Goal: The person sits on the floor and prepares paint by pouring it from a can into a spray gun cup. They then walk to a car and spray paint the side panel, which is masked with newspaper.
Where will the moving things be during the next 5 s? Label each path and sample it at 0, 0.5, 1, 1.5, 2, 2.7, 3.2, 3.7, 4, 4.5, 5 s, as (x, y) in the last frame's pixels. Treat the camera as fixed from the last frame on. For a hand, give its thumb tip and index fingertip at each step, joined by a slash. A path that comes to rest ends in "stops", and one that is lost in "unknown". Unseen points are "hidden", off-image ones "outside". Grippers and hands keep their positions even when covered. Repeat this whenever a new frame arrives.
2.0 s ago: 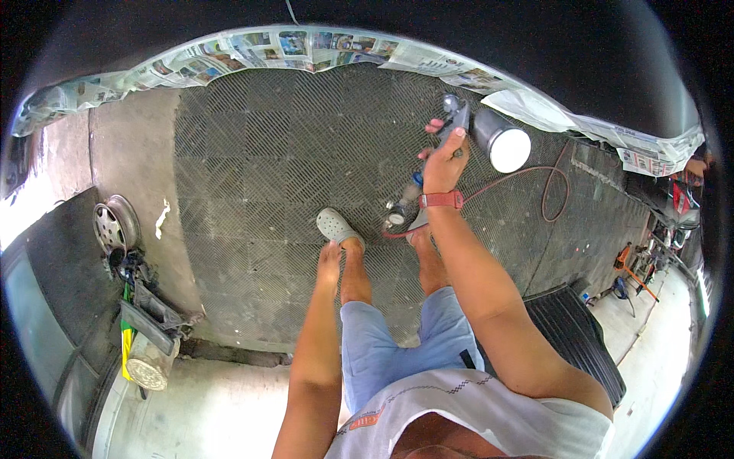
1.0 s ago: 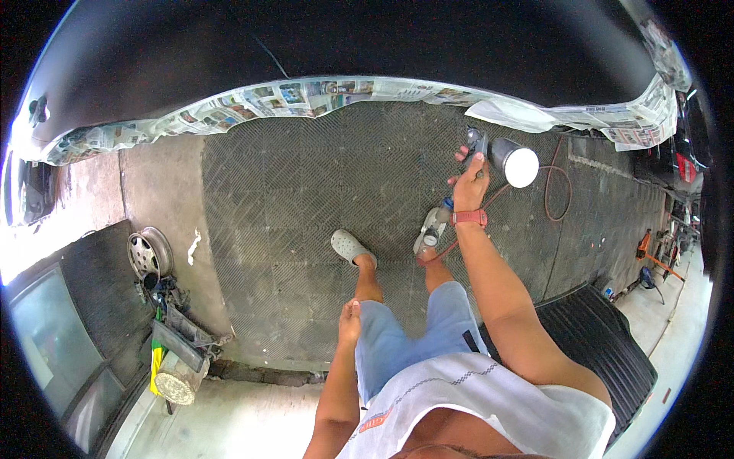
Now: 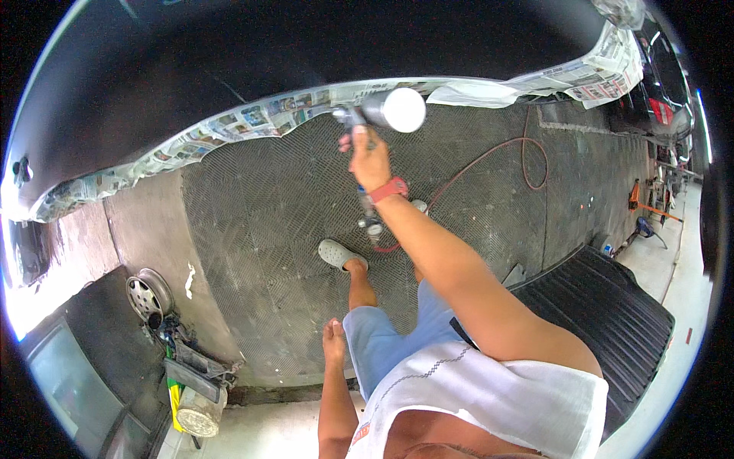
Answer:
silver spray gun with paint cup and air line: (369, 115) (523, 118) (546, 113) (331, 105) (330, 85) (585, 116) (563, 94) (288, 75) (284, 42) (585, 96) (626, 109)
left hand: (334, 322)/(336, 320) (356, 308)/(353, 307) (384, 285)/(377, 282) (322, 333)/(321, 330) (316, 345)/(316, 344) (368, 286)/(360, 282) (341, 315)/(333, 313) (298, 360)/(302, 358) (302, 364)/(306, 363) (306, 310)/(309, 310) (341, 308)/(336, 308)
right hand: (356, 128)/(346, 138) (521, 119)/(501, 123) (544, 110)/(525, 111) (318, 120)/(315, 126) (319, 101)/(308, 108) (583, 116)/(563, 120) (560, 97)/(536, 107) (264, 96)/(265, 98) (269, 65)/(257, 85) (582, 101)/(556, 107) (627, 100)/(606, 103)

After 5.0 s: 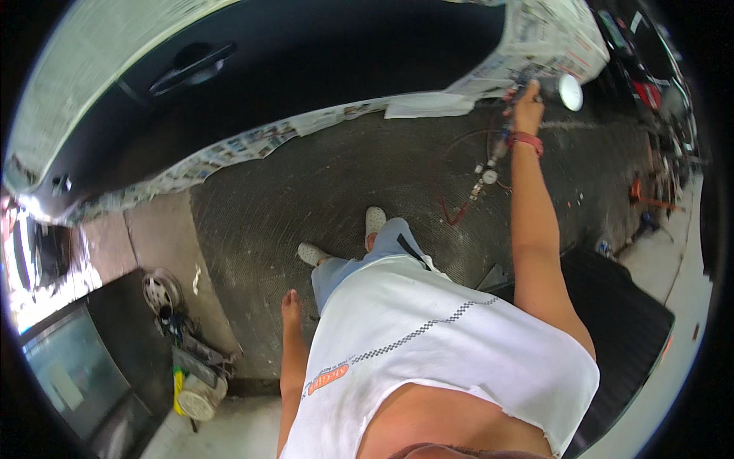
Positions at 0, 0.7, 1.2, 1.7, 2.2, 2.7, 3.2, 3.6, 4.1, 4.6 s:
silver spray gun with paint cup and air line: (537, 90) (297, 86) (179, 109) (406, 56) (529, 69) (541, 63) (296, 40) (154, 107) (236, 159) (150, 190)
left hand: (294, 290)/(295, 292) (280, 306)/(282, 306) (264, 325)/(269, 325) (267, 299)/(270, 300) (287, 280)/(288, 282) (297, 284)/(297, 287) (292, 300)/(295, 301) (276, 341)/(281, 341) (257, 346)/(262, 346) (190, 349)/(196, 348)
right hand: (533, 80)/(513, 89) (285, 98)/(283, 112) (172, 121)/(178, 133) (395, 62)/(379, 68) (526, 68)/(503, 74) (537, 54)/(512, 58) (286, 47)/(277, 64) (145, 117)/(156, 124) (220, 165)/(229, 167) (146, 200)/(148, 193)

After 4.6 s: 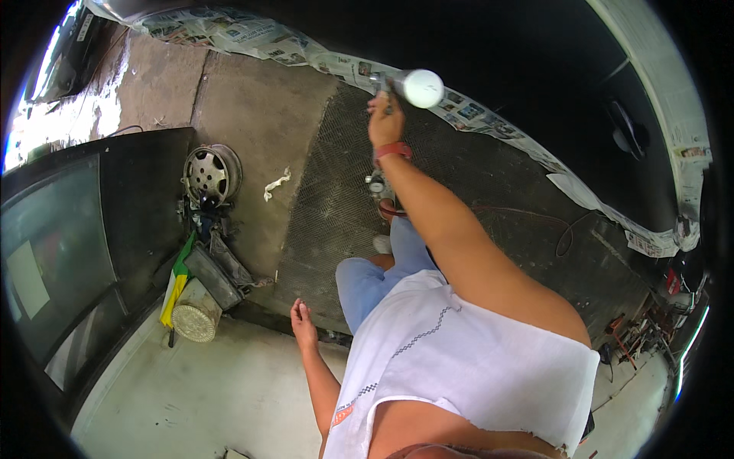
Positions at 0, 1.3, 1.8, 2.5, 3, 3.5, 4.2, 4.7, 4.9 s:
silver spray gun with paint cup and air line: (397, 87) (513, 160) (322, 60) (434, 84) (577, 191) (400, 49) outside (535, 125) (573, 168)
left hand: (300, 305)/(300, 299) (270, 251)/(269, 245) (229, 239)/(231, 236) (226, 228)/(230, 227) (243, 215)/(244, 211) (232, 228)/(235, 226) (216, 228)/(218, 231) (219, 198)/(222, 198) (230, 197)/(232, 196)
right hand: (382, 94)/(383, 85) (507, 150)/(490, 146) (302, 65)/(294, 76) (417, 85)/(397, 88) (580, 181)/(558, 165) (379, 54)/(360, 64) (214, 5)/(219, 18) (523, 125)/(498, 115) (567, 168)/(544, 154)

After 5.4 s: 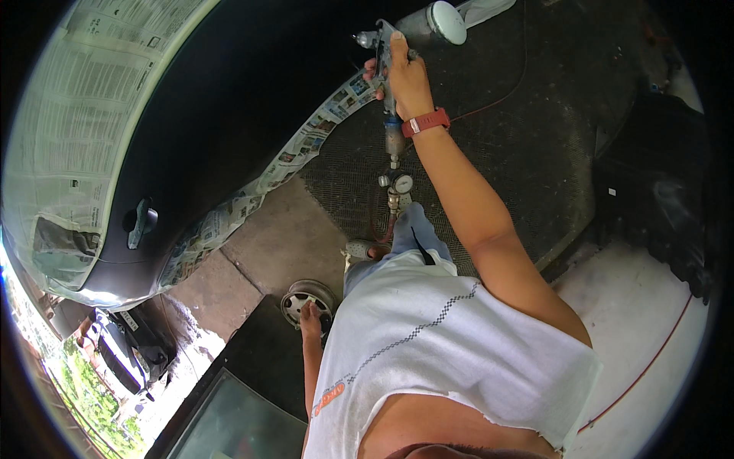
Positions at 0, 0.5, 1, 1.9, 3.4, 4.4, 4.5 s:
silver spray gun with paint cup and air line: (404, 34) (389, 26) (179, 214) (177, 197) (135, 242) (171, 300) (167, 304)
left hand: (312, 303)/(312, 301) (324, 297)/(321, 295) (311, 310)/(313, 309) (302, 314)/(308, 313) (310, 314)/(313, 312) (281, 342)/(286, 338) (284, 343)/(290, 340)
right hand: (397, 36)/(374, 52) (377, 25)/(362, 44) (179, 232)/(189, 226) (177, 211)/(191, 204) (137, 257)/(150, 250) (175, 311)/(179, 305) (171, 314)/(173, 307)

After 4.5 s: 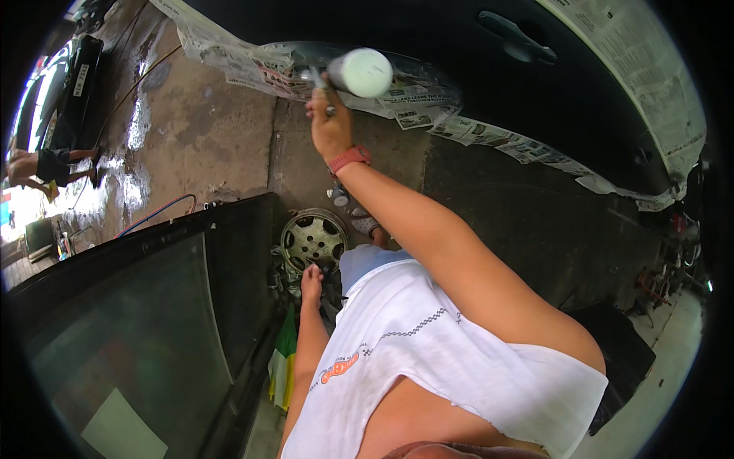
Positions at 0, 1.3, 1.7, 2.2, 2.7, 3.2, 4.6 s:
silver spray gun with paint cup and air line: (336, 77) (349, 38) (500, 84) (468, 52) outside (546, 65) (461, 74)
left hand: (314, 266)/(315, 266) (310, 268)/(313, 269) (320, 265)/(321, 267) (310, 242)/(311, 243) (318, 269)/(318, 270) (313, 242)/(314, 244) (305, 248)/(304, 248)
right hand: (324, 92)/(319, 90) (333, 45)/(321, 51) (489, 86)/(462, 86) (456, 53)/(425, 59) (423, 2)/(390, 17) (542, 59)/(505, 54) (445, 79)/(417, 84)

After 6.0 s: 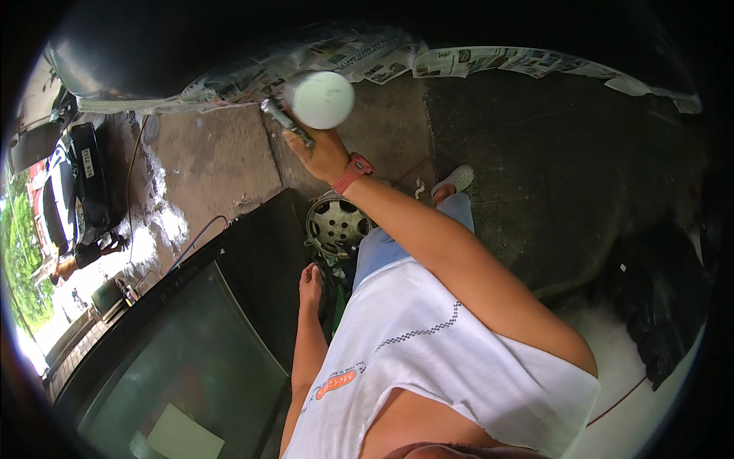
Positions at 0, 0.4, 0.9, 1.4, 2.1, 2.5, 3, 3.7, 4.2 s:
silver spray gun with paint cup and air line: (302, 109) (442, 72) (649, 192) (654, 304) (627, 256) (648, 255) (655, 205) (610, 176) (627, 136)
left hand: (317, 266)/(315, 263) (347, 273)/(343, 272) (417, 188)/(412, 190) (488, 123)/(476, 124) (603, 95)/(590, 89) (630, 153)/(620, 152) (597, 189)/(583, 189) (568, 218)/(558, 213) (569, 227)/(558, 223)
right hand: (291, 135)/(292, 122) (421, 82)/(414, 73) (645, 186)/(638, 173) (649, 303)/(642, 299) (629, 239)/(623, 244) (646, 242)/(641, 249) (650, 207)/(651, 199) (607, 188)/(606, 177) (626, 143)/(619, 128)

